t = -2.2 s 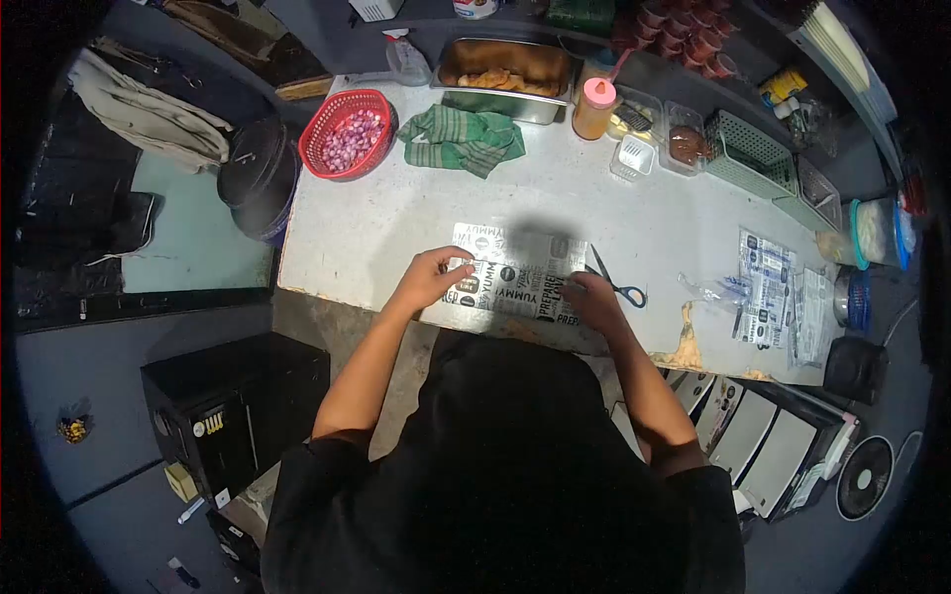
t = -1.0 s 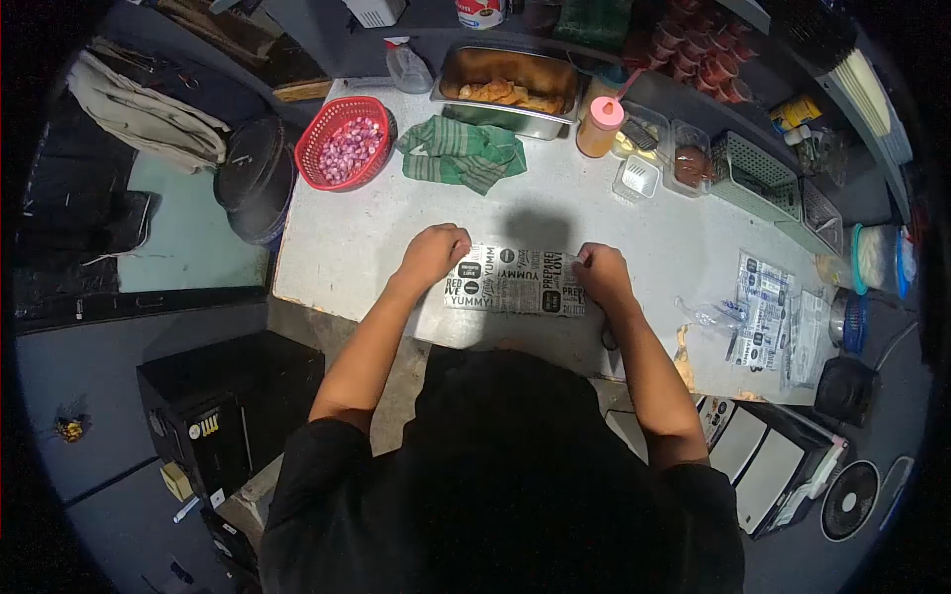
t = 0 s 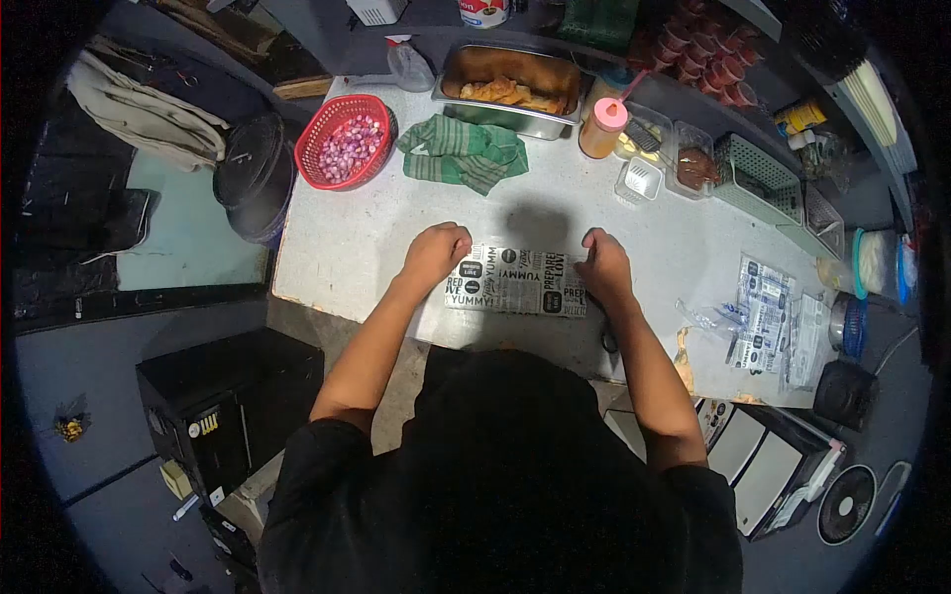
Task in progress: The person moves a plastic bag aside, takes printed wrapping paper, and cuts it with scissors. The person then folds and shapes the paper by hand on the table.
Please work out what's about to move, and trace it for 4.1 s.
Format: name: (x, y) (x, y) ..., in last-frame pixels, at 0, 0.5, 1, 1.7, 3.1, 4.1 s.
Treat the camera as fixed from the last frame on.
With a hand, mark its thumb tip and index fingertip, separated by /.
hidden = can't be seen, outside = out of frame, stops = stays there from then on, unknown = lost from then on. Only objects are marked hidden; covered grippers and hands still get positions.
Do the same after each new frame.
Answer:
left hand: (467, 247)/(465, 247) (475, 271)/(486, 261) (514, 309)/(521, 292) (506, 313)/(519, 290) (508, 340)/(505, 339) (476, 316)/(484, 307)
right hand: (584, 262)/(588, 259) (562, 278)/(560, 269) (529, 302)/(545, 267) (525, 310)/(544, 272) (570, 320)/(554, 252) (526, 318)/(520, 309)

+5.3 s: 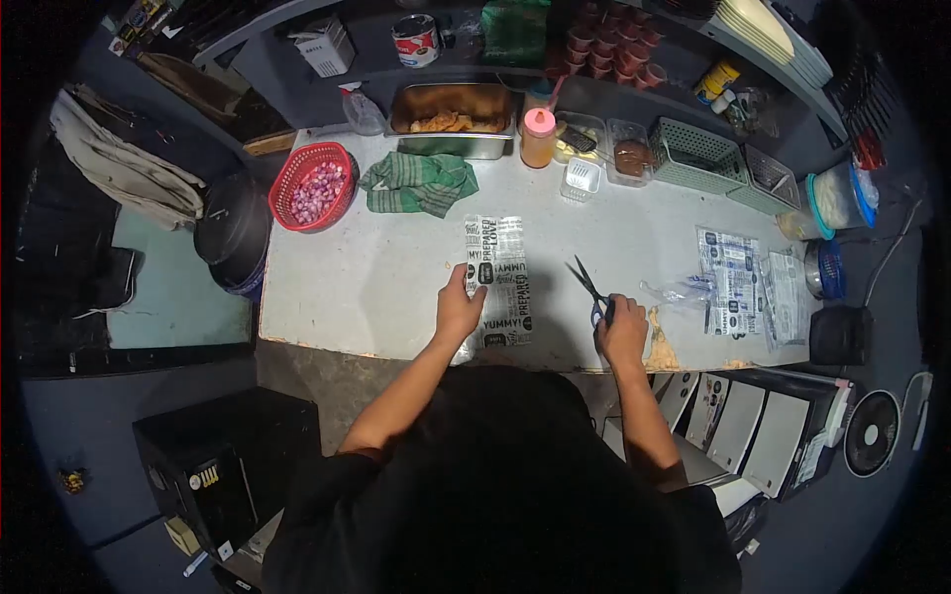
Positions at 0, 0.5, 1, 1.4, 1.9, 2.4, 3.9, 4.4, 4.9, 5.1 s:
printed foil wrapping paper: (498, 282) (425, 236) (414, 218) (412, 209) (408, 207) (419, 206) (448, 216) (459, 223) (467, 231) (467, 234)
blue-handled scissors: (599, 296) (584, 283) (520, 320) (518, 309) (514, 310) (522, 308) (527, 295) (526, 285) stops
left hand: (484, 289)/(474, 272) (432, 252)/(425, 231) (417, 233)/(406, 208) (416, 234)/(404, 205) (414, 231)/(400, 200) (420, 230)/(407, 196) (449, 240)/(436, 203) (465, 251)/(453, 211) (472, 259)/(461, 220) (472, 259)/(460, 221)
right hand: (605, 323)/(617, 297) (587, 315)/(591, 300) (550, 348)/(525, 336) (537, 341)/(521, 334) (531, 346)/(520, 332) (529, 348)/(526, 329) (527, 338)/(556, 317) (529, 326)/(555, 309) (527, 317)/(558, 307) (527, 319)/(558, 308)

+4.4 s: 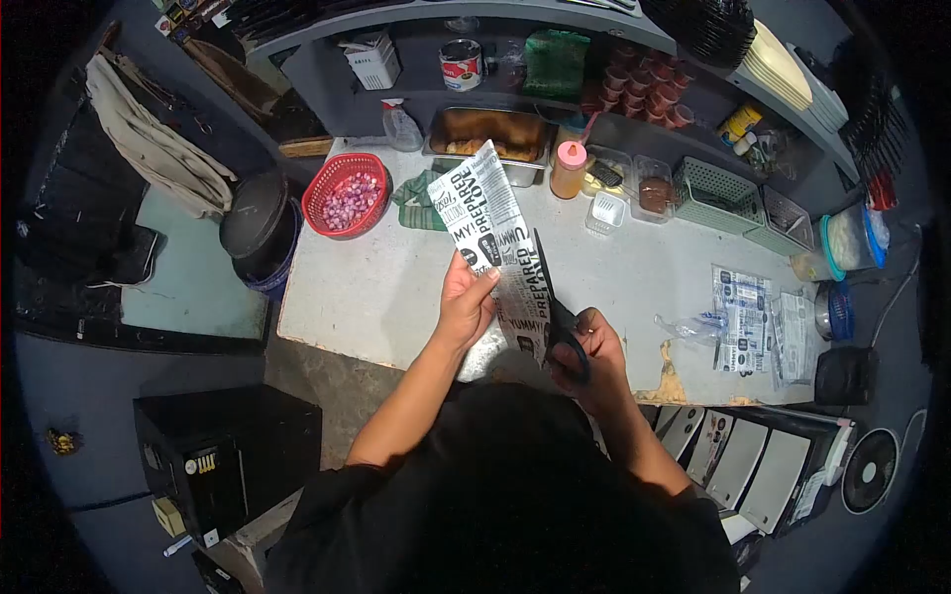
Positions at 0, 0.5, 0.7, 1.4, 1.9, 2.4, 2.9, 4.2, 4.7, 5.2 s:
printed foil wrapping paper: (495, 245) (501, 253) (501, 256) (508, 271) (517, 277) (522, 283) (523, 294) (507, 284) (506, 285) (508, 307)
blue-handled scissors: (553, 309) (559, 305) (558, 305) (567, 296) (584, 284) (592, 277) (631, 248) (575, 296) stops
left hand: (498, 272)/(489, 234) (504, 280)/(496, 242) (504, 281)/(495, 243) (515, 291)/(505, 257) (520, 301)/(513, 266) (525, 306)/(518, 274) (514, 310)/(511, 281) (486, 298)/(488, 288) (483, 295)/(486, 287) (475, 288)/(484, 285)
right hand: (553, 347)/(578, 333) (552, 338)/(581, 331) (551, 340)/(581, 332) (547, 339)/(582, 328) (557, 321)/(593, 319) (564, 310)/(595, 310) (607, 273)/(623, 283) (536, 297)/(533, 301) (533, 297)/(531, 293) (547, 292)/(540, 283)

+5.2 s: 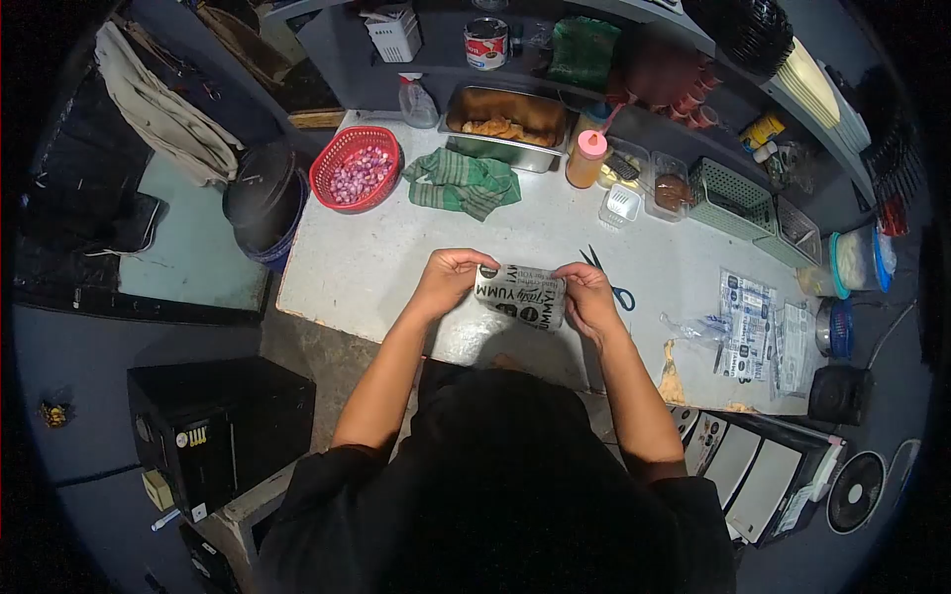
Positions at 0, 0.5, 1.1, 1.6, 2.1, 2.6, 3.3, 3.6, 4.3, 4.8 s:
printed foil wrapping paper: (519, 294) (513, 283) (524, 275) (522, 271) (520, 280) (519, 289) (528, 293) (530, 317) (523, 309) (516, 302)
left hand: (485, 272)/(495, 269) (471, 260)/(489, 260) (488, 269)/(481, 253) (481, 263)/(477, 258) (497, 269)/(500, 263) (500, 279)/(501, 272) (503, 285)/(505, 283) (508, 299)/(516, 293) (499, 279)/(515, 272) (491, 265)/(514, 257)
right hand: (559, 281)/(553, 272) (577, 251)/(566, 246) (550, 251)/(547, 252) (555, 255)/(552, 257) (556, 266)/(560, 241) (554, 293)/(566, 289) (567, 305)/(576, 293) (572, 339)/(560, 312) (577, 349)/(561, 329) (581, 355)/(576, 318)

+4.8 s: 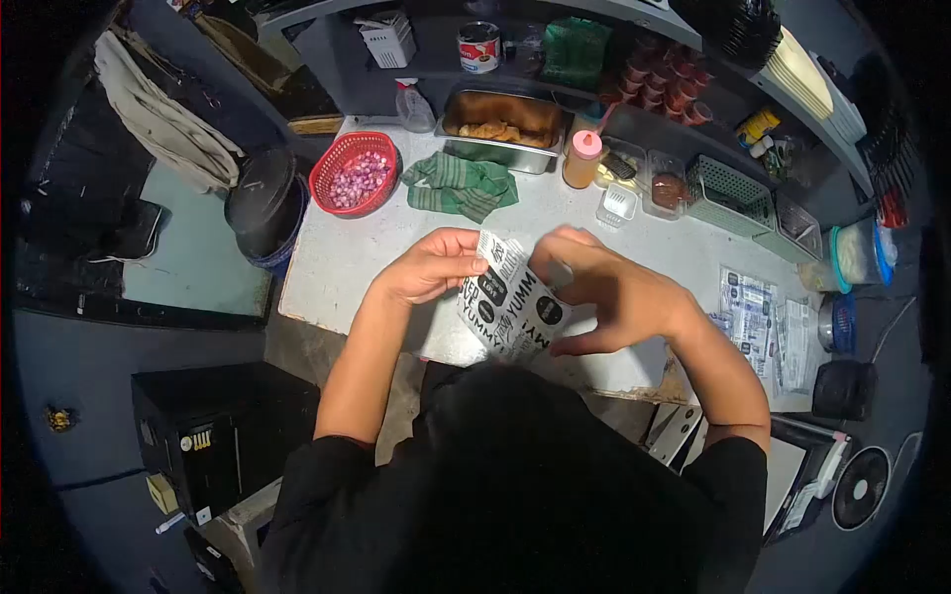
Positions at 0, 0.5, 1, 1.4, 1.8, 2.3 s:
printed foil wrapping paper: (508, 300) (525, 335) (558, 328) (542, 281) (520, 289) (518, 291)
left hand: (484, 265)/(507, 257) (520, 290)/(549, 287) (513, 267)/(540, 269) (461, 261)/(499, 276) (489, 270)/(479, 289) (475, 270)/(468, 269)
right hand: (573, 352)/(568, 315) (564, 369)/(555, 339) (570, 338)/(547, 306) (557, 268)/(553, 254) (540, 294)/(536, 276) (553, 289)/(578, 275)

